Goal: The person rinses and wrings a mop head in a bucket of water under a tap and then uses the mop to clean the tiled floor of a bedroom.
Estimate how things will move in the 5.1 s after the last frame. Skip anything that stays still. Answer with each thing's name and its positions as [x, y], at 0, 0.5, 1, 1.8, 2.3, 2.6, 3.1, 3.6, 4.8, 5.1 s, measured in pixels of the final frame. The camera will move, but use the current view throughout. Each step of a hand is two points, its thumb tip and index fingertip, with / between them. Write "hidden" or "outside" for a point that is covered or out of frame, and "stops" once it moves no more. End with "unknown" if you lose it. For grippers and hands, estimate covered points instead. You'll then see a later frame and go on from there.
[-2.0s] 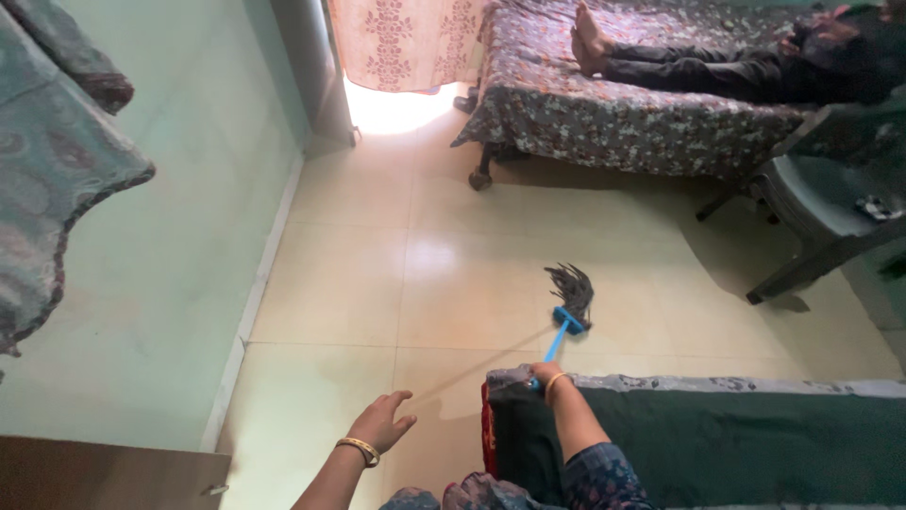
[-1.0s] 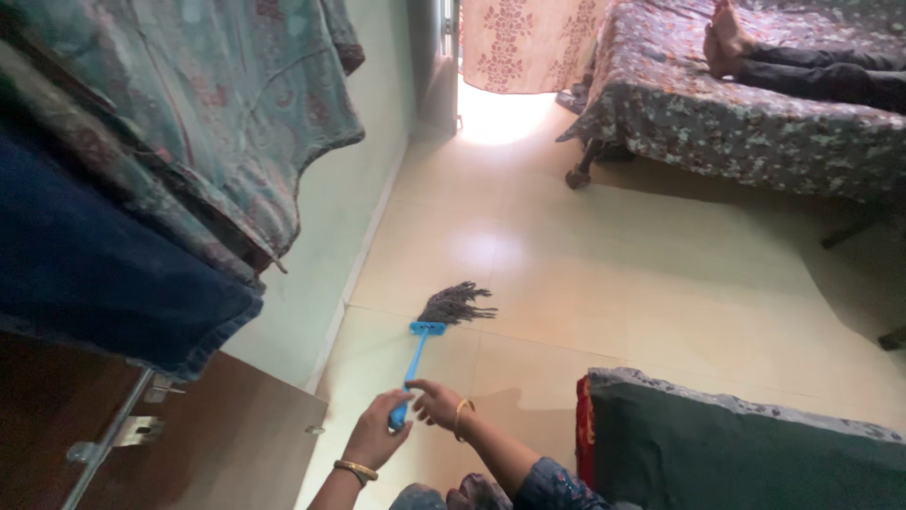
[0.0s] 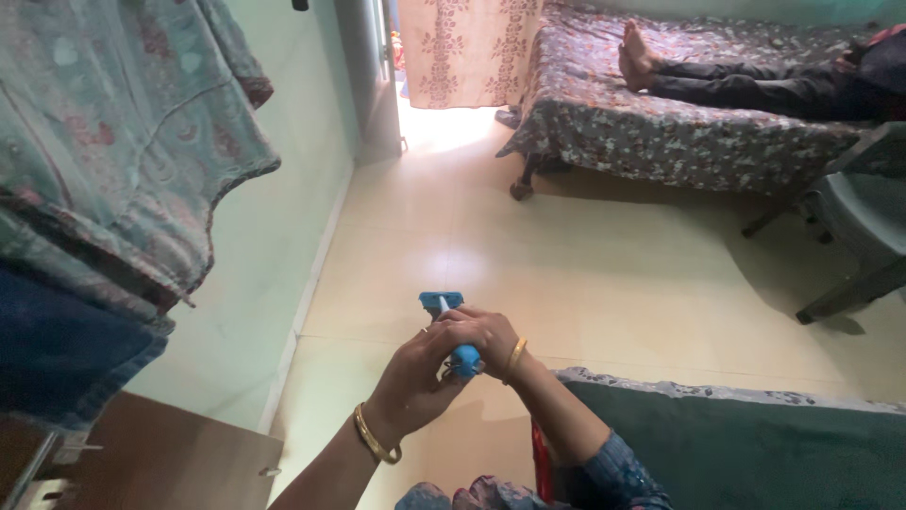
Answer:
string mop with blue handle: [444, 307] [490, 285] [490, 321] [485, 315] [378, 326] [294, 358] [343, 348] [517, 330] [376, 315] [364, 321]
left hand: [475, 367]/[479, 339] [504, 342]/[509, 321] [497, 395]/[504, 381] [476, 416]/[491, 402] [357, 430]/[361, 411] [335, 462]/[323, 445] [404, 441]/[397, 430] [533, 429]/[541, 417] [394, 420]/[391, 406] [390, 424]/[388, 408]
right hand: [447, 353]/[441, 329] [484, 325]/[477, 313] [489, 376]/[484, 369] [484, 404]/[476, 380] [352, 412]/[360, 398] [316, 450]/[305, 437] [365, 428]/[373, 422] [517, 407]/[517, 400] [382, 403]/[369, 398] [375, 391]/[373, 382]

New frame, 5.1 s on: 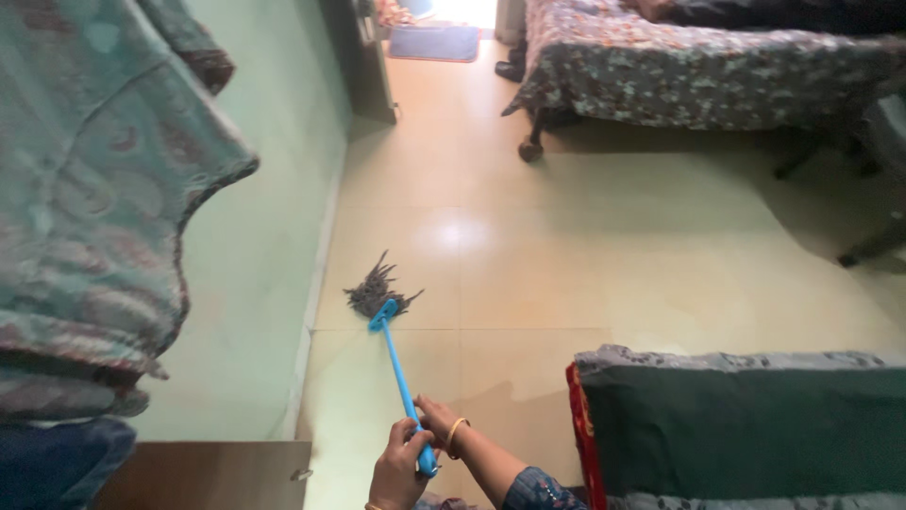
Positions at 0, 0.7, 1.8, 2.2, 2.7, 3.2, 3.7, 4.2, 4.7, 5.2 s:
string mop with blue handle: [388, 337] [533, 276] [708, 314] [707, 287] [758, 262] [728, 252] [622, 207] [685, 204] [848, 304] [804, 317]
left hand: [436, 454]/[431, 437] [566, 398]/[569, 368] [578, 348]/[586, 329] [586, 341]/[596, 324] [628, 348]/[639, 331] [615, 337]/[622, 322] [608, 320]/[614, 305] [604, 318]/[610, 304] [614, 320]/[620, 306] [608, 316]/[619, 299]
right hand: [410, 409]/[406, 398] [566, 336]/[565, 326] [626, 341]/[622, 345] [619, 354]/[626, 353] [703, 309]/[705, 311] [683, 320]/[694, 311] [610, 285]/[617, 271] [671, 256]/[676, 247] [767, 334]/[777, 334] [718, 326]/[731, 330]

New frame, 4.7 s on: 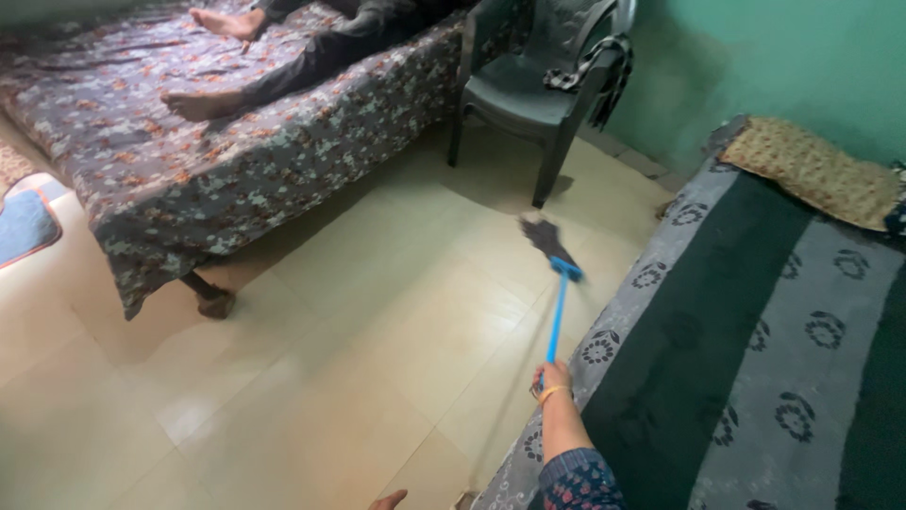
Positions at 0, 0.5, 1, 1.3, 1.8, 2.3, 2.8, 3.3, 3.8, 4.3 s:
string mop with blue handle: [562, 289] [546, 328] [395, 319] [336, 335] [452, 288] [569, 332] [455, 407] [309, 476] [325, 451] [430, 358]
left hand: [416, 490]/[410, 461] [406, 504]/[402, 468] outside/[387, 477] [398, 507]/[388, 470] [401, 506]/[391, 473] outside/[393, 475] outside outside outside outside
right hand: [535, 360]/[540, 353] [499, 391]/[511, 381] [427, 422]/[428, 391] [406, 426]/[403, 397] [470, 368]/[478, 340] [519, 386]/[520, 381] outside/[412, 487] outside outside [393, 464]/[388, 452]

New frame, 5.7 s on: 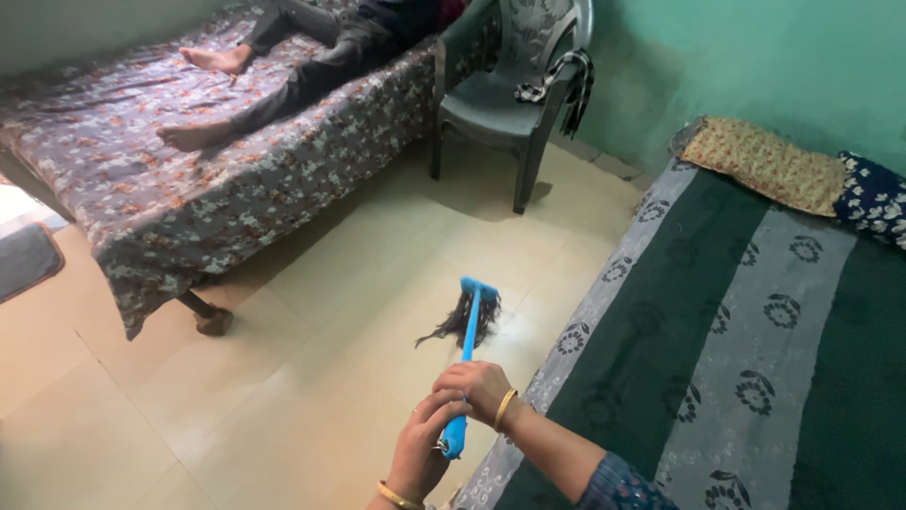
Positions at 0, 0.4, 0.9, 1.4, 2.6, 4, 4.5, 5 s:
string mop with blue handle: [471, 326] [473, 330] [446, 320] [296, 389] [421, 306] [427, 454] [468, 400] [528, 369]
left hand: [454, 433]/[465, 407] [455, 484]/[446, 431] [439, 480]/[417, 435] [388, 480]/[373, 450] [367, 493]/[352, 458] outside outside [490, 509]/[492, 456]
right hand: [448, 403]/[442, 395] [464, 406]/[468, 398] [434, 372]/[445, 373] [363, 459]/[348, 446] [476, 362]/[483, 346] outside/[365, 503] [444, 459]/[442, 453] [486, 435]/[496, 428]

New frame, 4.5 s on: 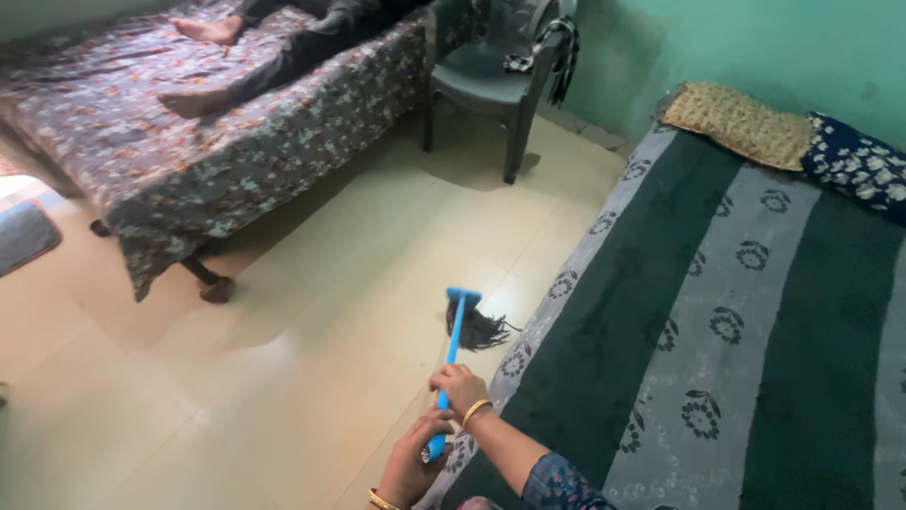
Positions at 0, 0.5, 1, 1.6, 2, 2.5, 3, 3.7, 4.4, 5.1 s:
string mop with blue handle: [456, 337] [511, 314] [406, 356] [234, 484] [344, 403] [492, 350] [411, 425] outside [419, 373] [439, 335]
left hand: [447, 448]/[447, 428] [479, 432]/[479, 387] [391, 432]/[382, 427] outside [368, 500]/[355, 500] [460, 438]/[452, 430] [333, 507]/[331, 501] outside [450, 458]/[434, 440] [428, 386]/[419, 368]
right hand: [436, 394]/[434, 388] [475, 377]/[483, 371] [370, 417]/[378, 411] outside [346, 474]/[352, 465] [451, 412]/[458, 406] [352, 482]/[353, 476] outside [426, 429]/[428, 422] [420, 375]/[414, 366]

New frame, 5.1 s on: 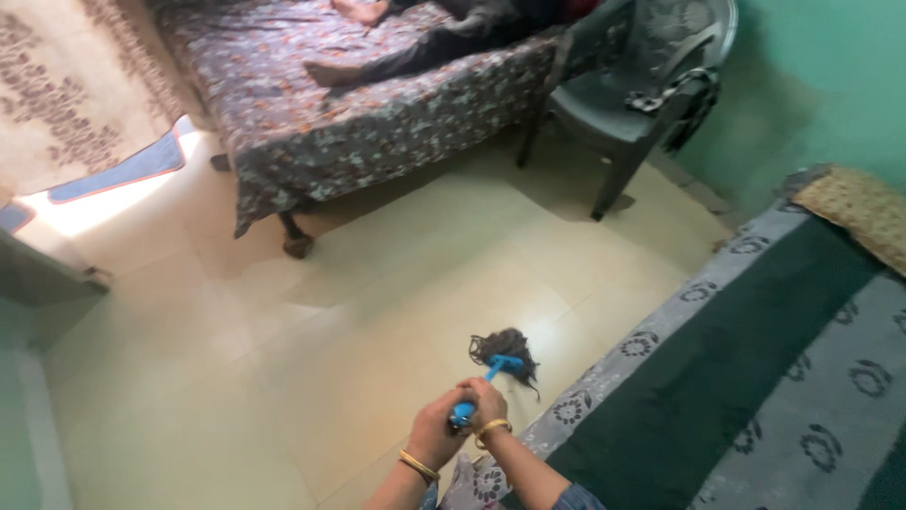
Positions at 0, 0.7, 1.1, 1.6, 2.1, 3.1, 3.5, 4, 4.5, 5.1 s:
string mop with blue handle: [497, 368] [193, 477] outside [392, 383] [471, 384] outside outside outside outside outside
left hand: [477, 420]/[473, 400] outside outside [470, 477]/[467, 454] outside/[493, 468] outside outside outside outside outside
right hand: [465, 400]/[461, 389] outside outside [428, 441]/[423, 440] [458, 446]/[467, 443] outside outside outside outside outside

